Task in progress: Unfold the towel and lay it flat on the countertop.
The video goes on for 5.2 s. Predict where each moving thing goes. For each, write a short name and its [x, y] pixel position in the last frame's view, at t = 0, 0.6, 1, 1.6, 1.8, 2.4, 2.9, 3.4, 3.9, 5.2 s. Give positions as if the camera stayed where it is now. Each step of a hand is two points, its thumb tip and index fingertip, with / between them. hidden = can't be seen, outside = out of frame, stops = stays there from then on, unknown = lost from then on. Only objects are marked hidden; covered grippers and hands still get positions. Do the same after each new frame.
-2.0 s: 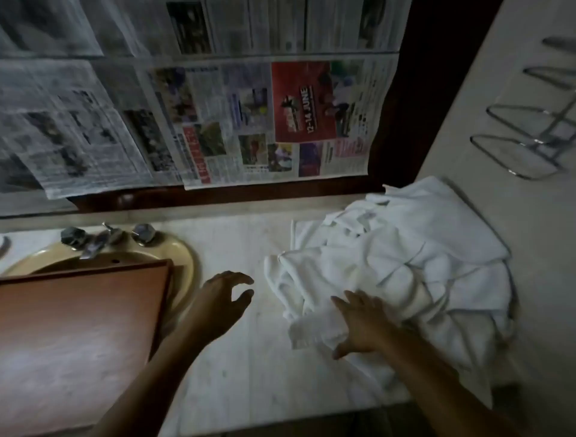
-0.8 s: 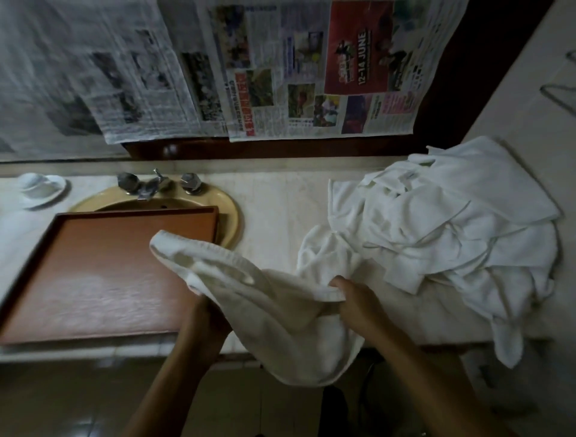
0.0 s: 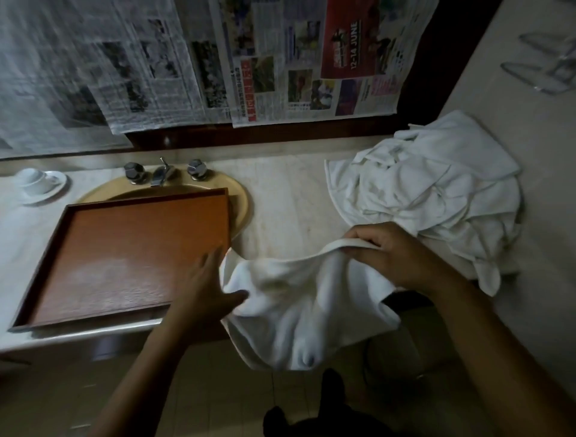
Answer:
white hand towel: [306, 306] [291, 299] [309, 285] [309, 286] [319, 289] [323, 281] [336, 230] [330, 215] [326, 216] [331, 246]
left hand: [249, 294]/[227, 244] [284, 236]/[276, 253] [237, 287]/[231, 294] [202, 257]/[202, 259] [186, 251]/[185, 255] [200, 218]/[202, 219] [224, 106]/[223, 107] [242, 139]/[240, 140] [291, 179]/[286, 169] [301, 269]/[291, 251]
right hand: [342, 247]/[338, 254] [345, 220]/[343, 233] [403, 187]/[389, 182] [451, 198]/[444, 192] [458, 209]/[453, 203] [457, 195]/[453, 198] [419, 117]/[423, 108] [374, 138]/[374, 138] [320, 176]/[321, 165] [354, 256]/[357, 241]

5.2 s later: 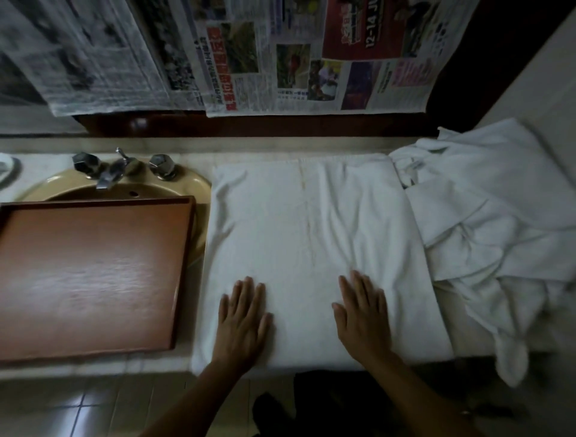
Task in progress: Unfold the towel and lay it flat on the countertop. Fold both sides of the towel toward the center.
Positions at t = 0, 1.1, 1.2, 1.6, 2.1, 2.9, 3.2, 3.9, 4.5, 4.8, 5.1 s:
white hand towel: [311, 288] [312, 285] [309, 284] [318, 272] [308, 266] [256, 264] [263, 269] [275, 283] [271, 293] [262, 305] [260, 314]
left hand: [266, 317]/[260, 288] [396, 243]/[386, 225] [413, 240]/[399, 221] [433, 244]/[403, 226] [358, 232]/[364, 239] [208, 262]/[216, 263] [233, 282]/[228, 291] [241, 309]/[228, 318] [250, 348]/[255, 342] [252, 359]/[255, 351] [202, 404]/[219, 378]
right hand: [337, 307]/[345, 283] [384, 167]/[386, 153] [381, 159]/[384, 152] [380, 141]/[378, 137] [350, 123]/[342, 119] [233, 188]/[225, 168] [296, 242]/[313, 236] [310, 280]/[323, 291] [336, 351]/[336, 338] outside/[269, 416] [311, 332]/[329, 332]

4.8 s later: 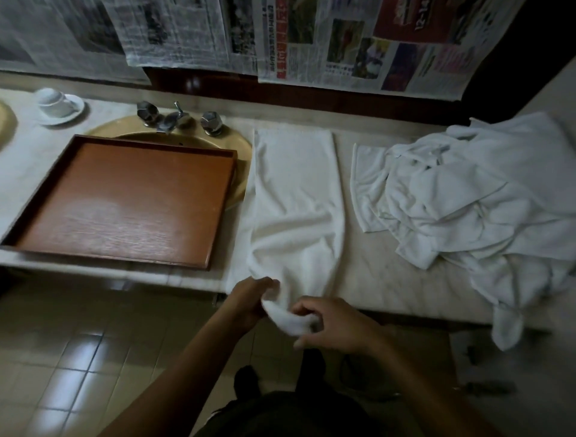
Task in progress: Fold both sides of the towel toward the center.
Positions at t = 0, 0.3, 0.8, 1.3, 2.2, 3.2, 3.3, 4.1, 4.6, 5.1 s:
white hand towel: [292, 239] [286, 253] [287, 253] [290, 248] [302, 241] [303, 245] [303, 243] [304, 245] [306, 231] [312, 210]
left hand: [277, 284]/[278, 283] [232, 311]/[246, 298] [229, 304]/[228, 307] [236, 270]/[237, 277] [260, 220]/[248, 220] [278, 175]/[266, 168] [280, 166]/[267, 163] [277, 167]/[275, 163] [277, 162]/[272, 158] [280, 122]/[279, 117]
right hand: [293, 345]/[290, 320] [328, 276]/[343, 282] [337, 286]/[346, 282] [338, 268]/[342, 281] [335, 204]/[344, 216] [345, 175]/[351, 184] [346, 168]/[351, 178] [346, 170]/[352, 172] [354, 168]/[352, 165] [357, 127]/[357, 123]

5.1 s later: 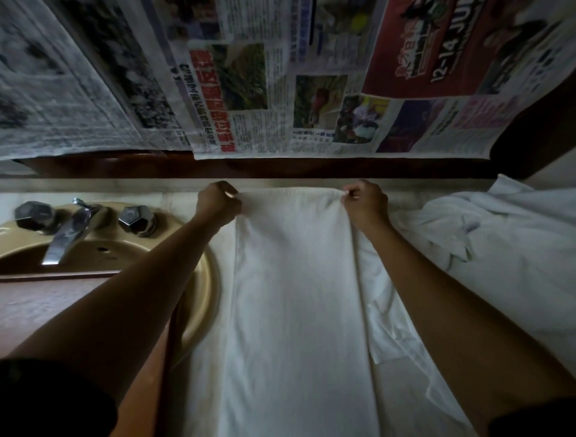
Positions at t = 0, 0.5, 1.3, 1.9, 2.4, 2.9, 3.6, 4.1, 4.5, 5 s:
white hand towel: [299, 333] [299, 336] [304, 364] [301, 377] [297, 416] [299, 416] [301, 418] [301, 398] [306, 367] [304, 345]
left hand: [237, 204]/[235, 195] [266, 245]/[259, 220] [238, 406]/[220, 380] outside outside outside outside outside [275, 414]/[274, 387] [290, 374]/[272, 337]
right hand: [346, 198]/[344, 190] [319, 239]/[325, 219] [365, 352]/[373, 329] [364, 436]/[380, 424] outside outside outside [350, 433]/[360, 391] [323, 330]/[326, 300] [237, 251]/[230, 231]

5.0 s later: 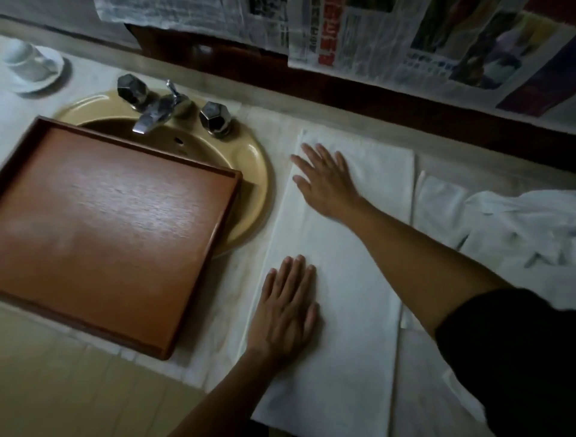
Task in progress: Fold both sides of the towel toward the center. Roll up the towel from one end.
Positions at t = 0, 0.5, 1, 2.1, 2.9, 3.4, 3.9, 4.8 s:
white hand towel: [335, 284] [338, 276] [335, 260] [330, 245] [325, 270] [320, 287] [320, 292] [317, 297]
left hand: [315, 302]/[309, 265] [317, 303]/[318, 267] [328, 316]/[324, 276] [315, 345]/[314, 303] [236, 347]/[223, 339] [236, 360]/[233, 361] [226, 374]/[215, 366] [210, 387]/[224, 389]
right hand: [298, 178]/[296, 158] [313, 204]/[313, 179] [305, 238]/[293, 213] [290, 250]/[277, 229] [350, 408]/[359, 381] [361, 419]/[361, 422] outside/[361, 436] outside

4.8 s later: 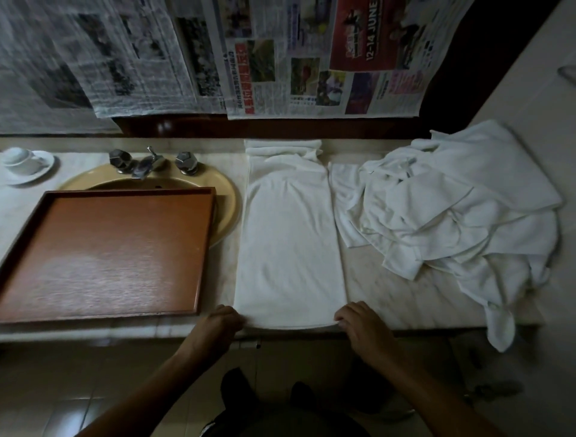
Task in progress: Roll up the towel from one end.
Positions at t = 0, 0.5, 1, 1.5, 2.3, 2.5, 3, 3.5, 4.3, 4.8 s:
left hand: [235, 328]/[245, 325] [248, 311]/[244, 311] [258, 322]/[262, 302] [232, 339]/[260, 310] [244, 314]/[246, 307] [245, 305]/[241, 302] [275, 332]/[287, 300] [244, 317]/[256, 297] [243, 306]/[243, 306] [276, 320]/[281, 289]
right hand: [341, 321]/[334, 323] [324, 321]/[307, 308] [320, 343]/[300, 313] [346, 329]/[320, 311] [345, 307]/[339, 304] [345, 305]/[338, 292] [311, 334]/[300, 308] [331, 318]/[318, 303] [325, 316]/[312, 305] [315, 329]/[301, 300]

